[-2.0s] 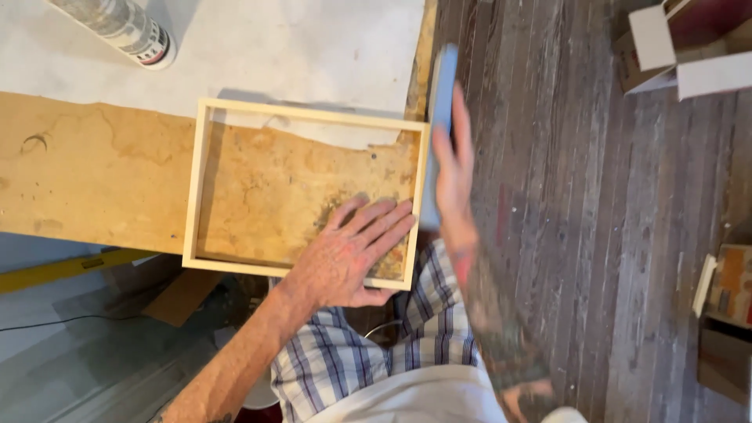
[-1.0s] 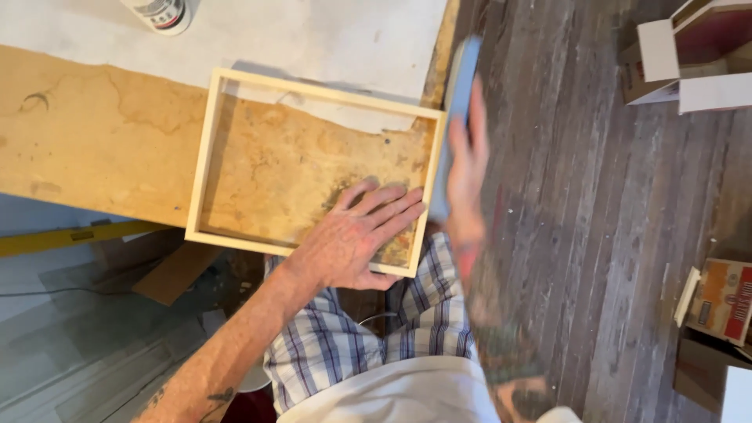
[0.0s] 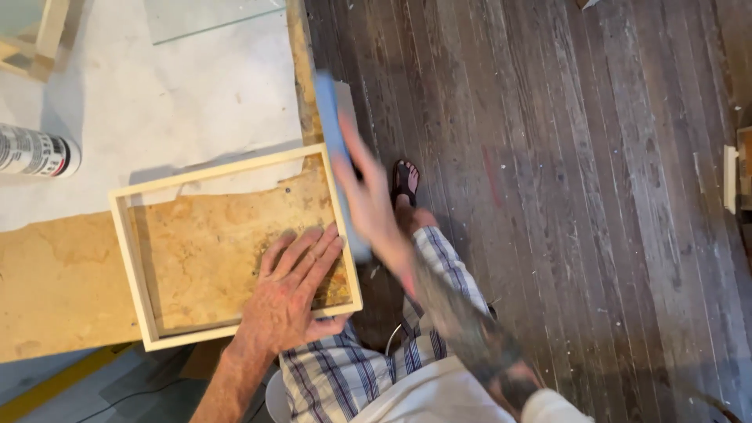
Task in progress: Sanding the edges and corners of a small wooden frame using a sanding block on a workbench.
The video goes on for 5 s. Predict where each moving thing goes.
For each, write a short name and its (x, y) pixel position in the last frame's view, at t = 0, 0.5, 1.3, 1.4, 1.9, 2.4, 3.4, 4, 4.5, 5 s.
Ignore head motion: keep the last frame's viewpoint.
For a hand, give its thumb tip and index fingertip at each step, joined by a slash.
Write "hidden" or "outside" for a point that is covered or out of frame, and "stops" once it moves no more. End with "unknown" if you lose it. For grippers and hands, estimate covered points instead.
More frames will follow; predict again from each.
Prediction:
blue sanding block: (341, 167) (344, 174) (356, 228) (339, 147) (338, 143) (338, 152) (341, 153) (368, 287) (359, 312) (363, 307)
right hand: (338, 167)/(345, 124) (340, 175)/(346, 130) (350, 225)/(355, 180) (336, 160)/(343, 117) (334, 153)/(338, 110) (334, 156)/(340, 114) (341, 166)/(342, 123) (358, 271)/(361, 225) (349, 290)/(359, 241) (355, 290)/(369, 240)

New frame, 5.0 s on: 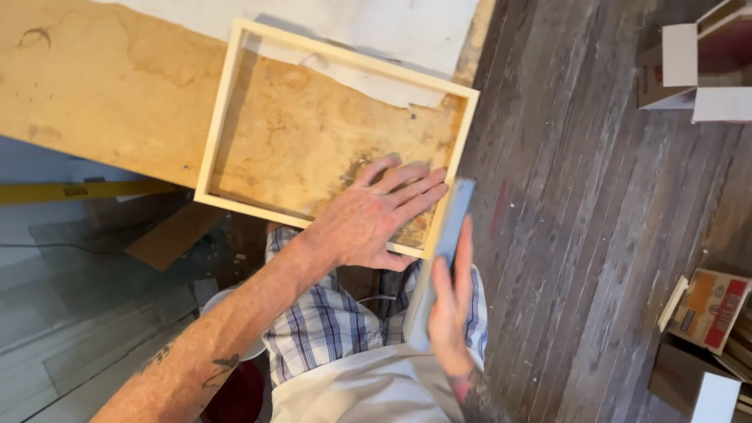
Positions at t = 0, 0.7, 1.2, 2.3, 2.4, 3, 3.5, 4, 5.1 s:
rectangular light wooden frame: (336, 141) (336, 139) (335, 145) (342, 146) (341, 145) (346, 147) (346, 148) (424, 252) (376, 126)
blue sanding block: (441, 263) (490, 102) (478, 146) (479, 152) (446, 253) (436, 274) (569, 165) (551, 264) (496, 273)
left hand: (414, 265)/(445, 185) (413, 258)/(449, 185) (414, 261)/(450, 188) (423, 266)/(451, 185) (426, 267)/(447, 185) (425, 272)/(437, 176) (423, 105)/(444, 73) (437, 155)/(500, 141) (361, 47)/(342, 10)
right hand: (446, 244)/(472, 206) (485, 104)/(518, 65) (479, 131)/(508, 94) (477, 146)/(504, 109) (444, 239)/(470, 200) (428, 289)/(434, 253) (569, 162)/(602, 128) (551, 253)/(573, 226) (495, 263)/(514, 230)

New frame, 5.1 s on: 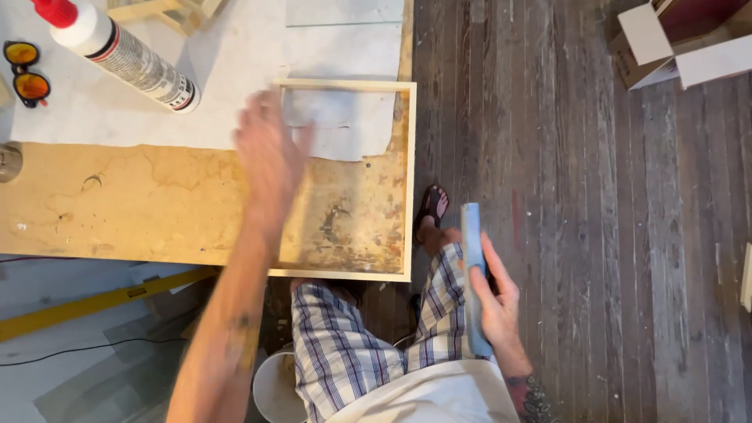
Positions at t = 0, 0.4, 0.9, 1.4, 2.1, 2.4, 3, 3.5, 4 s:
blue sanding block: (476, 281) (427, 159) (427, 137) (429, 155) (428, 136) (427, 195) (427, 114) (426, 138) (425, 180)
left hand: (308, 126)/(287, 105) (403, 288)/(412, 229) (399, 296)/(409, 217) (402, 299)/(410, 220) (400, 300)/(410, 219) (407, 297)/(411, 221) (406, 288)/(410, 219) stops
right hand: (471, 272)/(483, 238) (425, 156)/(438, 128) (424, 137)/(437, 107) (424, 157)/(439, 125) (424, 132)/(439, 100) (423, 189)/(438, 154) (423, 122)/(437, 88) (421, 145)/(435, 114) (417, 176)/(431, 142)

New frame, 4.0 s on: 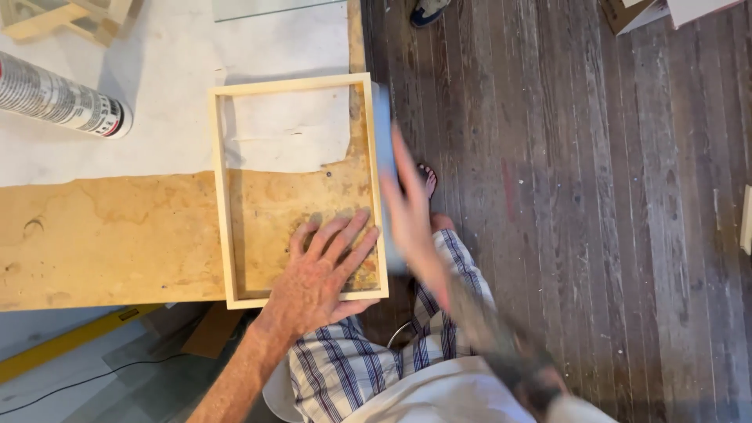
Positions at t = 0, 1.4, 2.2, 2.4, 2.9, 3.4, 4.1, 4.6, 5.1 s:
blue sanding block: (390, 180) (390, 121) (396, 262) (393, 212) (393, 253) (384, 98) (392, 265) (485, 311) (495, 307)
left hand: (380, 302)/(378, 231) (385, 309)/(377, 229) (380, 305)/(375, 229) (383, 305)/(377, 229) (382, 303)/(377, 228) (380, 307)/(377, 225) (375, 305)/(374, 229) (393, 315)/(366, 276) unknown
right hand: (381, 177)/(392, 136) (382, 119)/(397, 81) (390, 248)/(398, 205) (387, 208)/(397, 165) (389, 239)/(398, 199) (384, 97)/(394, 57) (388, 255)/(404, 210) (488, 306)/(497, 265) (499, 301)/(507, 265)

